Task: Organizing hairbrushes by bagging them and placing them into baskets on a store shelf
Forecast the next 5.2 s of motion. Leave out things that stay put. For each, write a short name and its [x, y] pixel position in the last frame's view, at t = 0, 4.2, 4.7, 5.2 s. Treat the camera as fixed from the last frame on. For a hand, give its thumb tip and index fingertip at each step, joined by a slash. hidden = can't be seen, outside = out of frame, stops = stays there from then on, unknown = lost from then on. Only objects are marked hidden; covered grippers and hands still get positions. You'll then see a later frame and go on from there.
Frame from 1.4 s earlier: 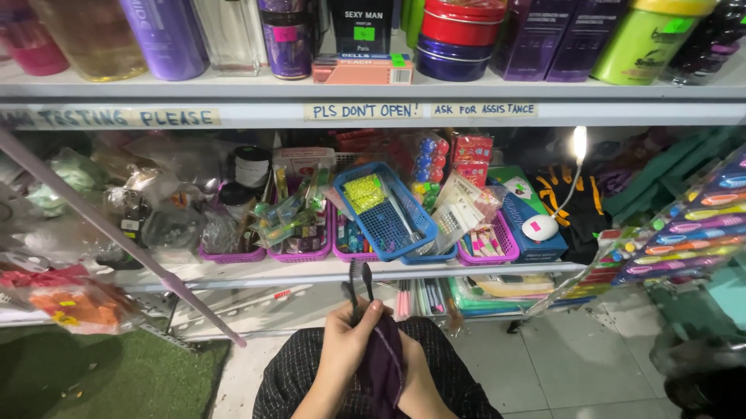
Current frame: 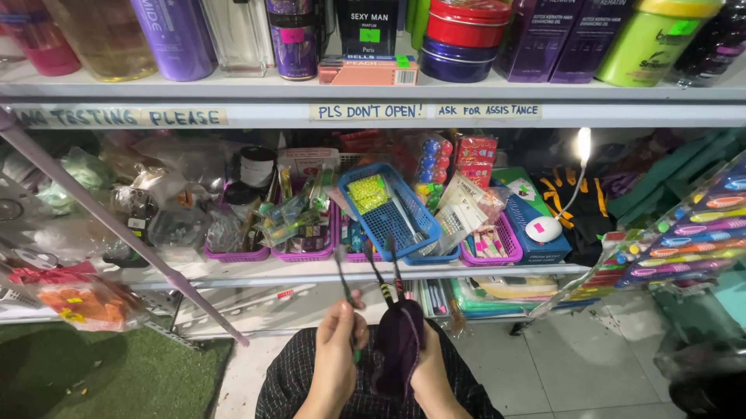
dark purple cloth: [396, 347] [451, 323] hidden hidden
bunch of black toothbrushes: [388, 285] [467, 274] [414, 285] [385, 299]
left hand: [346, 305]/[364, 298] [431, 198]/[441, 190] [439, 312]/[442, 315] [411, 309]/[405, 308]
right hand: [396, 329]/[392, 337] [448, 341]/[449, 323] unknown

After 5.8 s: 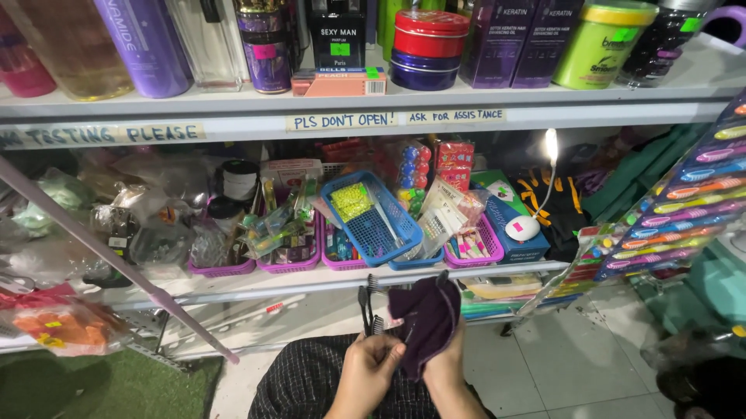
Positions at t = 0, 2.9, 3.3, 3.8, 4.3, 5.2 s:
dark purple cloth: [424, 318] hidden [399, 345] [406, 349] [404, 339] [406, 332]
bunch of black toothbrushes: [373, 326] [321, 294] [329, 339] [326, 365] [391, 237] [398, 227]
left hand: [404, 350]/[404, 354] [345, 299]/[355, 304] [353, 357]/[359, 361] [344, 374]/[344, 369] [374, 241]/[385, 230] [371, 221]/[381, 223]

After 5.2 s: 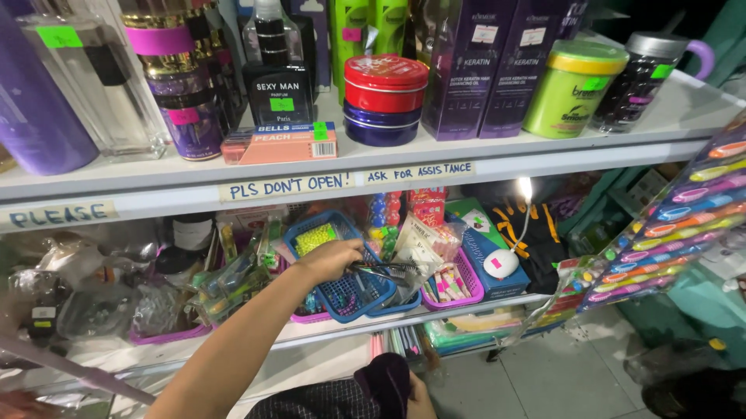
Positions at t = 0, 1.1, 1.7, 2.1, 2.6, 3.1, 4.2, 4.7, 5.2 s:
dark purple cloth: [386, 382] [416, 369] [433, 359] [439, 380] [416, 389] outside [464, 310] [443, 319] [443, 319]
bunch of black toothbrushes: [371, 269] [376, 243] [369, 371] [350, 386] [355, 414] [278, 396] [221, 392] [308, 410] outside
pale blue toothbrush: hidden [402, 261] outside outside [407, 402] [370, 372] outside outside outside
left hand: [342, 264]/[353, 266] [392, 277]/[389, 268] outside/[400, 409] [394, 416]/[396, 407] outside [313, 399]/[327, 389] [255, 382]/[262, 386] [332, 415]/outside outside
right hand: [386, 387]/[384, 366] [414, 380]/[418, 352] [415, 366]/[415, 345] [404, 376]/[403, 361] [400, 382]/[395, 376] [374, 400]/[366, 406] [463, 312]/[461, 299] [392, 338]/[386, 321] outside

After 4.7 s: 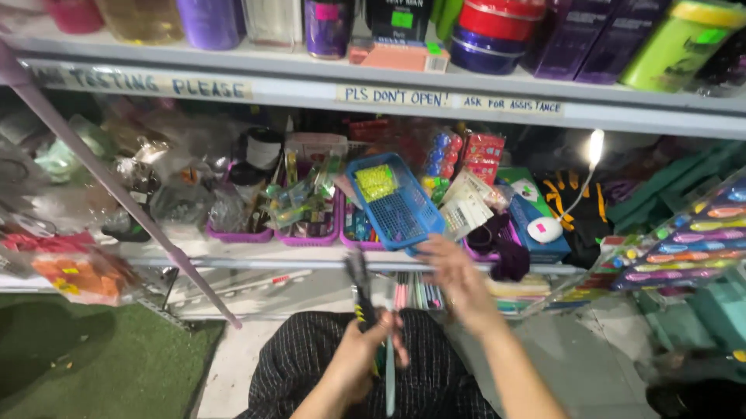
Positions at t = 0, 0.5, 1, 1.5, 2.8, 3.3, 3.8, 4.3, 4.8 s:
bunch of black toothbrushes: [364, 305] [394, 385] [380, 372] [337, 340] [349, 331] [359, 335] [361, 341] [371, 339] [381, 341]
pale blue toothbrush: [390, 367] [409, 397] [397, 376] [417, 315] [413, 217] stops
left hand: [384, 313]/[395, 324] [416, 415]/[423, 403] [405, 390]/[414, 392] [362, 335]/[380, 340] [358, 331]/[377, 335] [364, 334]/[381, 343] [366, 340]/[395, 350] [381, 349]/[392, 358] [389, 355]/[395, 362]
right hand: [446, 259]/[442, 246] [412, 329]/[384, 336] [430, 332]/[404, 311] [434, 291]/[433, 283] [425, 244]/[431, 233] [393, 294]/[391, 274] [391, 313]/[386, 280] [389, 319]/[383, 289] [385, 322]/[384, 302]

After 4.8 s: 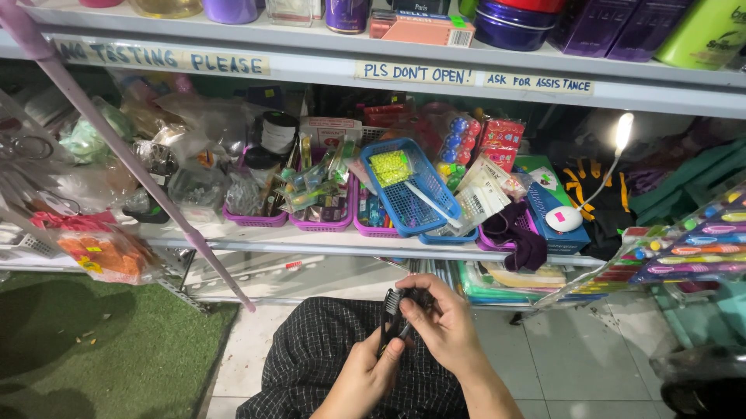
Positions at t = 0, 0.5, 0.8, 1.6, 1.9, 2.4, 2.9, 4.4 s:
bunch of black toothbrushes: [394, 326] [395, 329] [400, 332] [416, 323] [415, 320] [360, 314] hidden outside
left hand: [401, 340]/[407, 347] [404, 344]/[412, 354] [406, 347]/[405, 364] [412, 369]/[414, 352] [402, 349]/[397, 340] [343, 367]/[344, 358] outside outside
right hand: [399, 306]/[398, 287] [409, 302]/[403, 286] [405, 327]/[383, 288] [411, 291]/[415, 318] [415, 281]/[412, 303] [337, 309]/[343, 346] [244, 328]/[246, 327] outside

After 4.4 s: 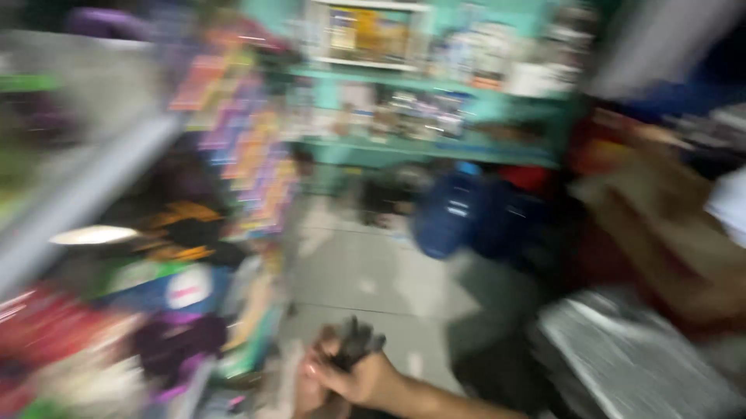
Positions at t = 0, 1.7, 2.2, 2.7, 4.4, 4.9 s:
bunch of black toothbrushes: [350, 349] hidden hidden [234, 355] hidden hidden

